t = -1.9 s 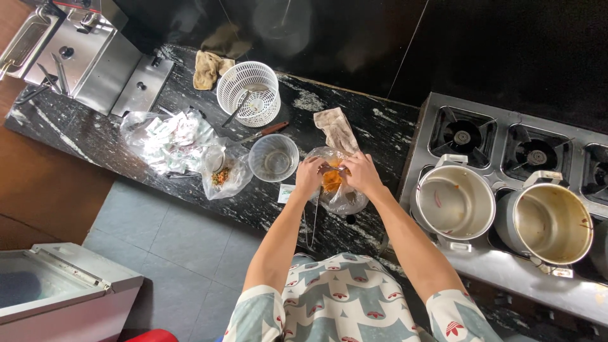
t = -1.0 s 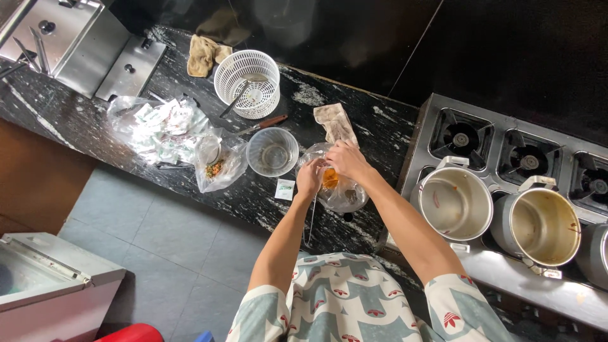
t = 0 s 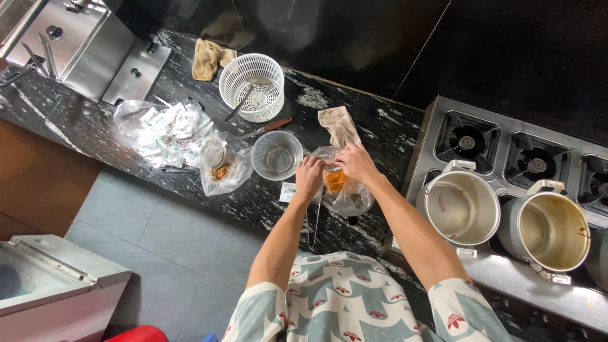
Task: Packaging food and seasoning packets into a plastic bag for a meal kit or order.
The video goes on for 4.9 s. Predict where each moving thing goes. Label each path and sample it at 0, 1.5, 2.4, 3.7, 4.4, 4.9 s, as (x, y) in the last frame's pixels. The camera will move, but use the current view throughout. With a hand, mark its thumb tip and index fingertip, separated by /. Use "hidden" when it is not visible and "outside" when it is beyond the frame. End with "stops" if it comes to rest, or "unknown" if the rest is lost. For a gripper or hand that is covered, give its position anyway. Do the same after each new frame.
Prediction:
red and white foil seasoning sachet: (331, 163) (335, 163) (340, 172) (346, 170) stops
right hand: (336, 164)/(337, 161) (346, 170)/(347, 167) (358, 173)/(358, 173) (359, 183)/(359, 183) (362, 181)/(362, 181) (359, 173)/(360, 173)

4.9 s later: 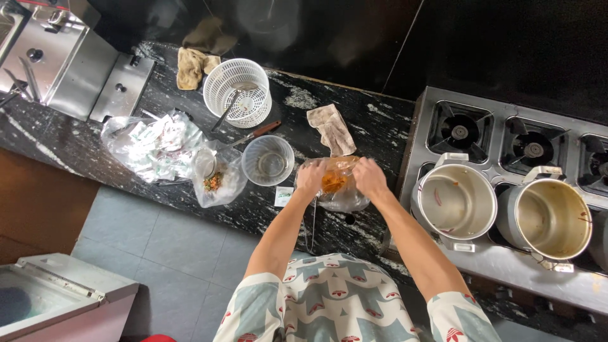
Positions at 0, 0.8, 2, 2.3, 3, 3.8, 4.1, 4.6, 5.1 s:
left hand: (320, 172)/(322, 161) (321, 179)/(322, 174) (322, 183)/(324, 177) (325, 187)/(326, 174) (324, 184)/(326, 177) stops
right hand: (355, 176)/(355, 175) (361, 181)/(361, 179) (346, 183)/(346, 180) (346, 184)/(345, 181) (348, 185)/(345, 182) (343, 185)/(346, 180) (343, 182)/(341, 179) (344, 184)/(347, 182) (346, 182)/(340, 169)

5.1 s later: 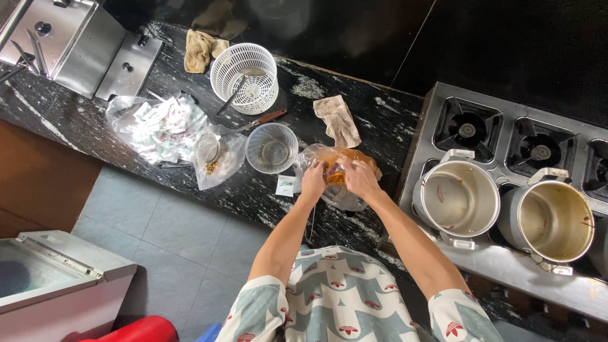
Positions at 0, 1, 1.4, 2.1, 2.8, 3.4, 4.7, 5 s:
right hand: (348, 171)/(342, 158) (350, 180)/(342, 169) (345, 179)/(343, 177) (353, 173)/(350, 167) (351, 173)/(350, 167) (350, 173)/(348, 169) stops

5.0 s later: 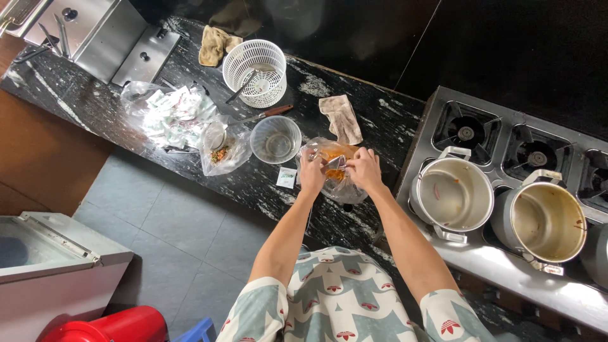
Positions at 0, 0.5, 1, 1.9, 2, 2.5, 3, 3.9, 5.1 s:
red and white foil seasoning sachet: (336, 163) (337, 165) (336, 166) (339, 164) (334, 162) (330, 150) (216, 162) (184, 114) hidden
left hand: (323, 168)/(324, 162) (323, 169)/(324, 162) (320, 167)/(320, 163) (324, 171)/(326, 168) (323, 171)/(324, 169) (314, 172)/(308, 153) (217, 166)/(218, 162) (175, 122)/(173, 112) (157, 131)/(150, 118)
right hand: (349, 169)/(346, 163) (348, 170)/(346, 167) (351, 166)/(349, 164) (347, 170)/(345, 166) (348, 170)/(346, 165) (334, 159)/(336, 158) (220, 167)/(222, 166) (188, 119)/(194, 118) (162, 130)/(166, 128)

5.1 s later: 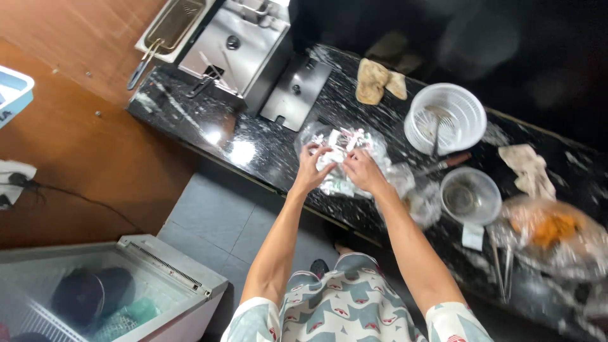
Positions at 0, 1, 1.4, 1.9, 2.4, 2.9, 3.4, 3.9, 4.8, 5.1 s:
green and white seasoning sachet: (333, 160) (434, 211) (421, 195) (398, 187) (393, 193) (396, 189) (407, 176) (380, 163) (373, 158) hidden
clear plastic bag of white sachets: (342, 160) (342, 160) (342, 160) (342, 160) (342, 160) (342, 160) (342, 160) (342, 160) (351, 162) (354, 157)
left hand: (335, 165)/(330, 151) (427, 216)/(429, 216) (423, 200)/(423, 197) (385, 181)/(382, 180) (379, 192)/(382, 193) (381, 189)/(385, 197) (394, 181)/(388, 179) (370, 166)/(362, 163) (342, 151)/(338, 143) (336, 153)/(328, 146)
right hand: (343, 165)/(343, 162) (440, 213)/(439, 209) (421, 193)/(422, 192) (413, 180)/(414, 181) (411, 195)/(414, 194) (415, 188)/(415, 186) (419, 178)/(422, 178) (388, 160)/(392, 161) (368, 157)/(373, 150) (362, 156)/(366, 146)

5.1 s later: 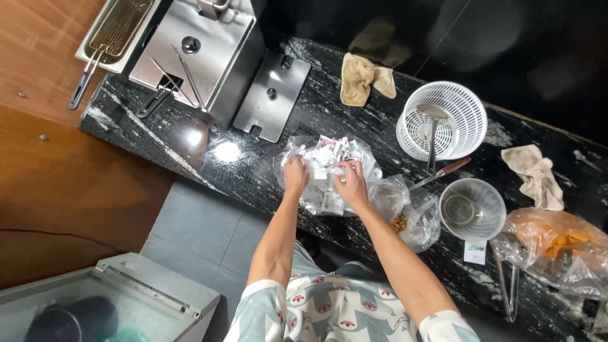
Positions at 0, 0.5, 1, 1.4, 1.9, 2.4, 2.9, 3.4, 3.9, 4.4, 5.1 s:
red and white seasoning sachet: hidden hidden hidden (330, 171) (358, 201) (348, 165) (344, 163) hidden hidden hidden hidden
clear plastic bag of white sachets: (328, 175) (333, 173) (331, 174) (327, 175) (327, 175) (327, 175) (335, 168) (331, 161) (332, 167) (327, 167) (334, 162)
left hand: (310, 167)/(302, 159) (305, 165)/(305, 160) (309, 165)/(307, 163) (320, 167)/(317, 163) (351, 195)/(353, 190) (316, 177)/(317, 173) (318, 180)/(314, 173) (312, 177)/(311, 174) (314, 182)/(305, 173) (307, 181)/(306, 174) (314, 185)/(313, 175)
right hand: (335, 176)/(339, 165) (328, 173)/(331, 163) (325, 175)/(328, 165) (340, 175)/(342, 166) (367, 205)/(366, 199) (358, 168)/(359, 167) (328, 188)/(329, 180) (326, 176)/(323, 173) (332, 166)/(329, 161) (325, 178)/(320, 166) (338, 176)/(327, 162)

